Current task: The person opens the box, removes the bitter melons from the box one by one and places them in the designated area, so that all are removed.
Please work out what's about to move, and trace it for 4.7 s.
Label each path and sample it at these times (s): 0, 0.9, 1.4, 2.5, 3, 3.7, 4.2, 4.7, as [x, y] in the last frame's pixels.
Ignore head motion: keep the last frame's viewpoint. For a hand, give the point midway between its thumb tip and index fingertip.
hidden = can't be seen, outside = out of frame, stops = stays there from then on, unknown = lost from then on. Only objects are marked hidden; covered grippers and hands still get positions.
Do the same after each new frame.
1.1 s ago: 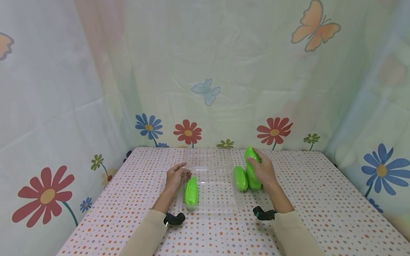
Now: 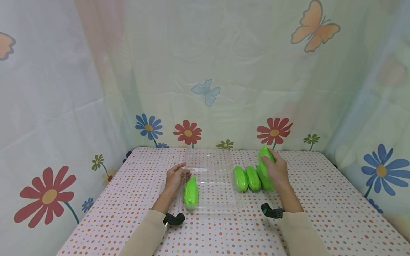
green bitter melon: [267, 159] [276, 163] [276, 167] [278, 171] [279, 175] stops
right hand: [276, 150] [286, 153] [285, 157] [289, 160] [289, 164] [288, 166] stops

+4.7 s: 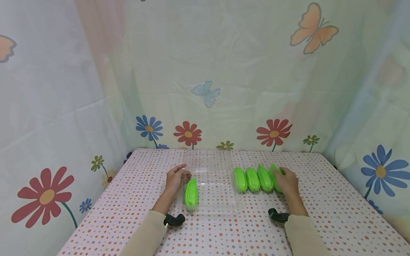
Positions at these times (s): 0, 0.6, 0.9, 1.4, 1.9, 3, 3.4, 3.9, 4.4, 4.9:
right hand: [288, 168] [290, 166] [290, 163] [281, 159] [272, 155] [239, 161] [235, 163] [226, 166] [217, 173] [214, 177]

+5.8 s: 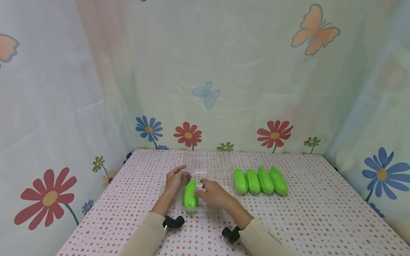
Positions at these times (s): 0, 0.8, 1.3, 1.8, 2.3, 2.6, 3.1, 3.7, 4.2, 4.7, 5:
green bitter melon: [191, 195] [191, 195] [190, 195] [191, 195] [197, 192] [201, 191] [208, 189] [219, 180] [230, 174] [236, 169] [239, 166]
right hand: [206, 185] [200, 189] [196, 192] [197, 192] [204, 188] [208, 187] [215, 181] [225, 171] [235, 165] [243, 160] [247, 158]

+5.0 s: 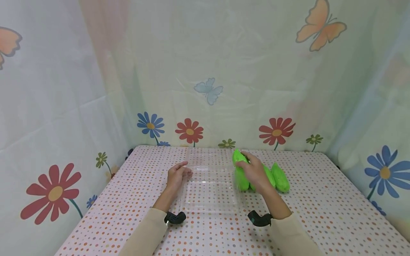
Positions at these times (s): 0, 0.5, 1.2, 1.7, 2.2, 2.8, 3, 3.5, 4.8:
green bitter melon: [240, 164] [247, 160] [264, 157] [273, 156] [286, 160] [291, 166] [292, 169] [293, 174] [294, 177]
right hand: [248, 156] [256, 154] [272, 151] [282, 150] [297, 153] [304, 162] [304, 164] [304, 167] [305, 164]

